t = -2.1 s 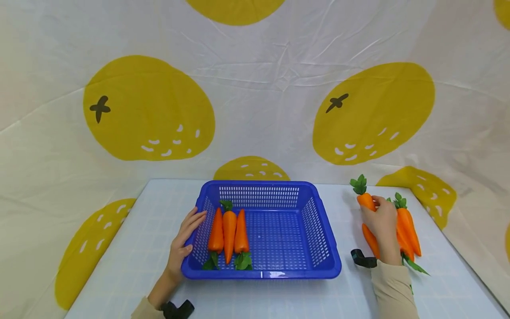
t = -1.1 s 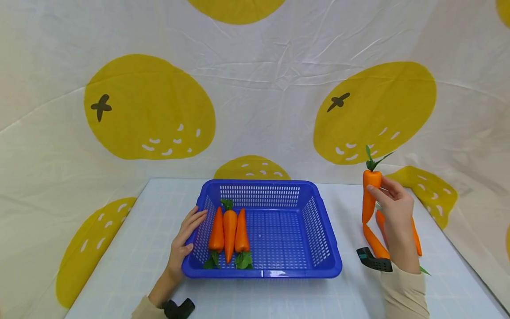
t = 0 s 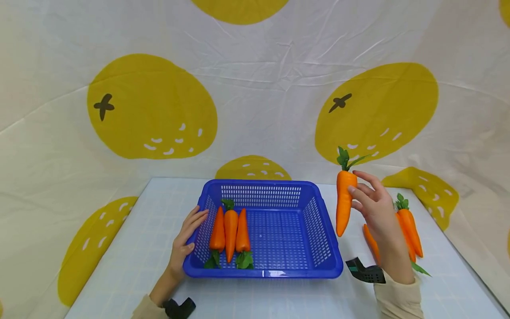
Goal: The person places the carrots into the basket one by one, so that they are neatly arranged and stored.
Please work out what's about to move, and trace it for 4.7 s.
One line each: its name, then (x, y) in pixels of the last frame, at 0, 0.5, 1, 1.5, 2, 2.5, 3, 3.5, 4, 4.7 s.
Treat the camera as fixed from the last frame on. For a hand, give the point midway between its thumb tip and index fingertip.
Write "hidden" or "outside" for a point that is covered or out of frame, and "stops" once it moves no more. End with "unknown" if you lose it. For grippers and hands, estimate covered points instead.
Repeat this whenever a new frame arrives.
orange carrot with green leaves: (344, 198) (327, 204) (308, 202) (274, 199) (259, 212) (258, 228) (255, 233) stops
right hand: (354, 180) (333, 186) (309, 184) (276, 183) (259, 198) (256, 213) (254, 219) (252, 221) (256, 213) (279, 184)

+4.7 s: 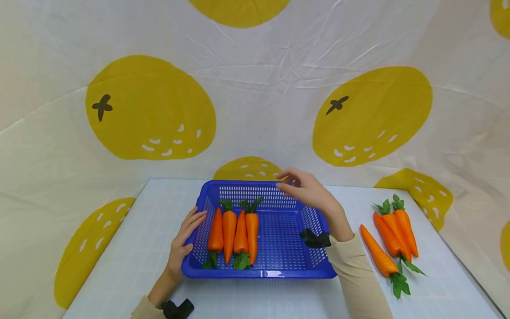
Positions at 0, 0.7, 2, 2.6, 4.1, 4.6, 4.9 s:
orange carrot with green leaves: (379, 253) (379, 253) (377, 254) (373, 253) (350, 211) (317, 194) (298, 195)
right hand: (277, 185) (351, 191) (374, 249) (368, 248) (348, 199) (316, 182) (297, 182)

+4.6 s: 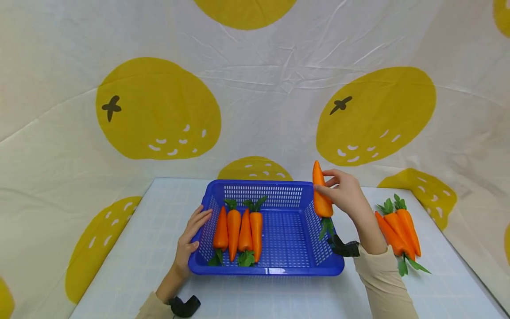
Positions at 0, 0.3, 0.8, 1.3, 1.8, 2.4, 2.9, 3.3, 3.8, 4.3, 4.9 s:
orange carrot with green leaves: (321, 193) (302, 194) (280, 203) (274, 213) (272, 221) (271, 232) stops
right hand: (319, 181) (301, 182) (279, 189) (272, 200) (268, 208) (266, 220) (265, 222) (265, 224) (266, 224) (267, 222) (281, 209)

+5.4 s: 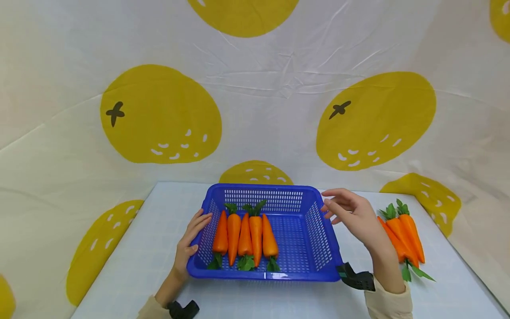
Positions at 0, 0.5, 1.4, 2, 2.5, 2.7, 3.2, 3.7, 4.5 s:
orange carrot with green leaves: (402, 238) (402, 238) (402, 238) (393, 226) (396, 225) (401, 221) (400, 214) (387, 203) (350, 199)
right hand: (324, 200) (374, 193) (402, 219) (402, 227) (404, 222) (407, 216) (407, 200) (401, 189) (370, 181)

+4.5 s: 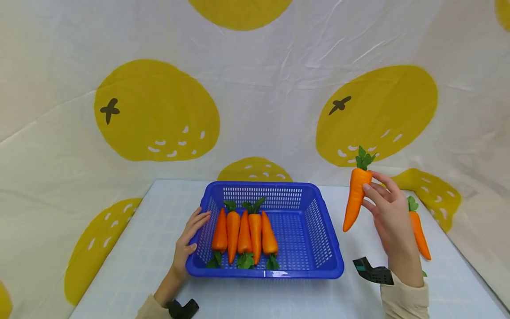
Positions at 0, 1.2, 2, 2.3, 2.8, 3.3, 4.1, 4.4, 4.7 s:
orange carrot with green leaves: (356, 196) (285, 191) (278, 219) (281, 227) (279, 232) stops
right hand: (370, 178) (284, 172) (275, 202) (277, 210) (275, 216) (274, 218) (284, 205) (298, 200) (326, 197)

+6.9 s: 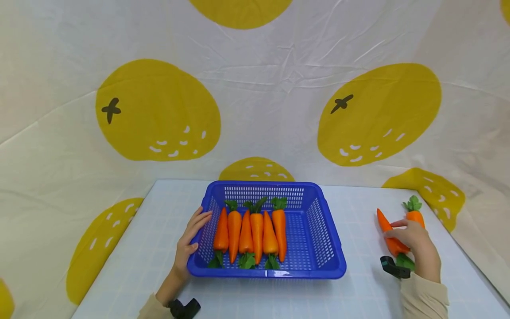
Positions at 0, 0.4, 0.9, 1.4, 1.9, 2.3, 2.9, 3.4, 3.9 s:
orange carrot with green leaves: hidden (389, 226) (384, 217) (372, 208) (354, 205) (332, 209) (307, 218) (296, 213) (289, 210)

